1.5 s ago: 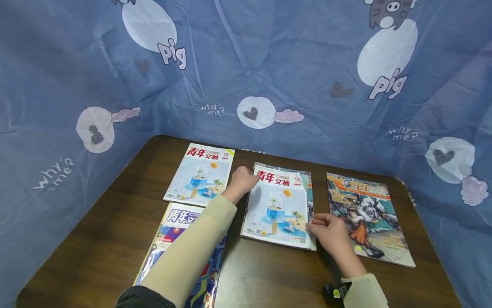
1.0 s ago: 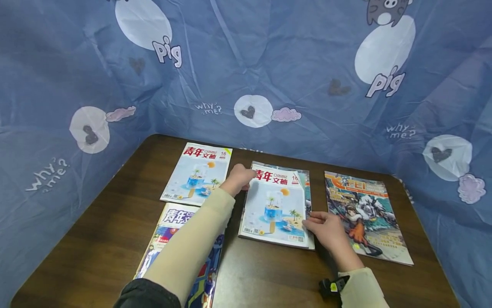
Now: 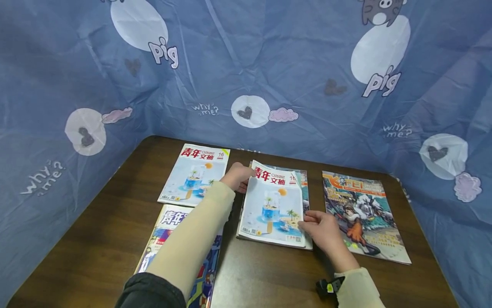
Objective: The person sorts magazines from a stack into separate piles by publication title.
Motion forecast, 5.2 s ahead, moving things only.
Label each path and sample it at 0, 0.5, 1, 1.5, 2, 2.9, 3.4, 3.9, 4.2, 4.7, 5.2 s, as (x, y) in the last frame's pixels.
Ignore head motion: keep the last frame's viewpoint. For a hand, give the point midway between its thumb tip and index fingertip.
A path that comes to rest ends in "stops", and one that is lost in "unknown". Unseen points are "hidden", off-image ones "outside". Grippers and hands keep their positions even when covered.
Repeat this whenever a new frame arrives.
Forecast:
white magazine with popsicle cover: (271, 205) (272, 204) (272, 202) (266, 198) (244, 190) (214, 180) (207, 178) (203, 176) (202, 176) (205, 177) (200, 176)
left hand: (249, 173) (252, 180) (251, 180) (246, 173) (226, 169) (195, 161) (188, 162) (185, 161) (184, 161) (185, 164) (216, 164)
right hand: (298, 215) (298, 215) (297, 216) (288, 213) (266, 206) (234, 193) (226, 190) (222, 188) (221, 190) (224, 191) (242, 180)

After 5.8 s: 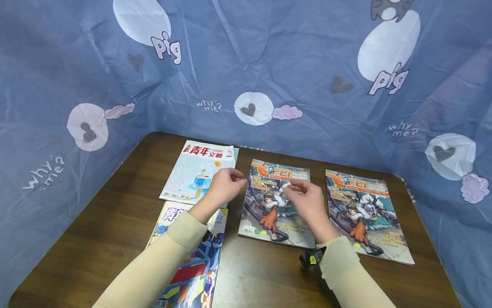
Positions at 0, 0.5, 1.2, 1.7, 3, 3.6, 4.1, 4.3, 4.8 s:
orange-titled comic magazine: (278, 201) (278, 201) (279, 202) (279, 202) (281, 199) (305, 201) (329, 206) (339, 209) (359, 213)
left hand: (242, 178) (245, 186) (248, 186) (248, 190) (251, 185) (269, 189) (291, 192) (299, 194) (319, 197)
right hand: (282, 183) (302, 193) (308, 198) (306, 199) (307, 199) (326, 199) (350, 205) (359, 208) (379, 212)

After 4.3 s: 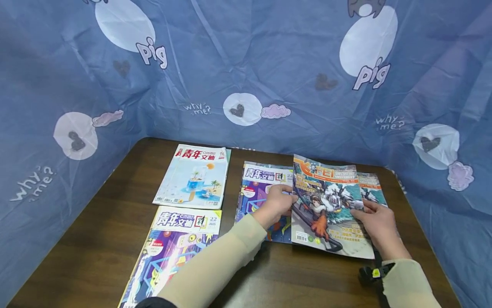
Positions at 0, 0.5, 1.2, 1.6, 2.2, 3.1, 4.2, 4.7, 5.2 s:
orange-titled comic magazine: (330, 204) (350, 207) (361, 206) (360, 207) stops
left hand: (291, 192) (311, 193) (318, 201) (319, 204) (319, 204) (293, 184) (245, 182) (238, 185) (238, 183)
right hand: (351, 202) (371, 205) (382, 204) (383, 207) (387, 205) (347, 194) (318, 193) (315, 194) (306, 200)

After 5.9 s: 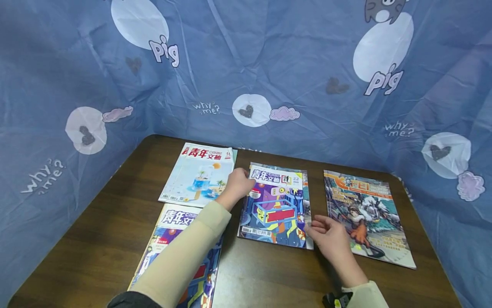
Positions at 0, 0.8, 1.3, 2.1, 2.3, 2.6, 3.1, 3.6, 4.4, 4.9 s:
purple illustrated magazine: (274, 204) (275, 205) (275, 205) (274, 204) (275, 203) (274, 203) (275, 202) (276, 201) (260, 210) (243, 222)
left hand: (248, 177) (248, 174) (247, 175) (250, 173) (252, 175) (253, 176) (253, 177) (252, 176) (237, 183) (223, 190)
right hand: (305, 218) (301, 221) (299, 220) (297, 220) (297, 219) (297, 219) (298, 219) (298, 219) (282, 228) (267, 244)

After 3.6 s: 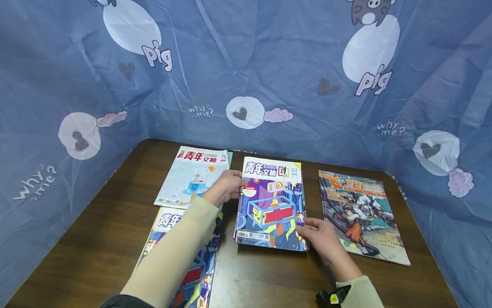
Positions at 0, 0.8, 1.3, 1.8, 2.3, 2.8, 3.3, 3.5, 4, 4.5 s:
purple illustrated magazine: (271, 202) (255, 211) (238, 224) (220, 241) (199, 258) (196, 264) stops
left hand: (247, 178) (232, 184) (218, 192) (202, 206) (186, 221) (180, 228) (176, 228) (174, 222) (192, 197) (228, 188)
right hand: (293, 219) (278, 229) (262, 245) (246, 263) (226, 281) (223, 289) (223, 293) (227, 287) (244, 251) (270, 220)

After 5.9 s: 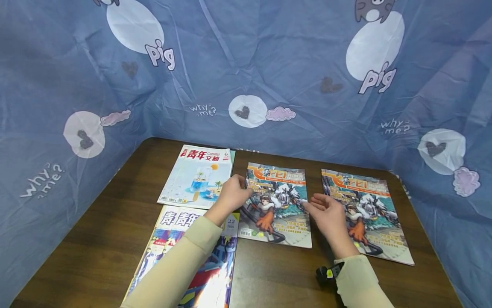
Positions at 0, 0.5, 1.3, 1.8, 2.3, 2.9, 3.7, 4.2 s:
orange-titled comic magazine: (275, 203) (275, 204) (277, 203) (279, 202) (279, 199) (289, 196) (330, 202) (352, 210)
left hand: (245, 183) (246, 188) (249, 185) (250, 189) (251, 184) (260, 182) (295, 189) (314, 195)
right hand: (304, 196) (303, 199) (303, 201) (304, 201) (303, 201) (313, 197) (351, 204) (371, 211)

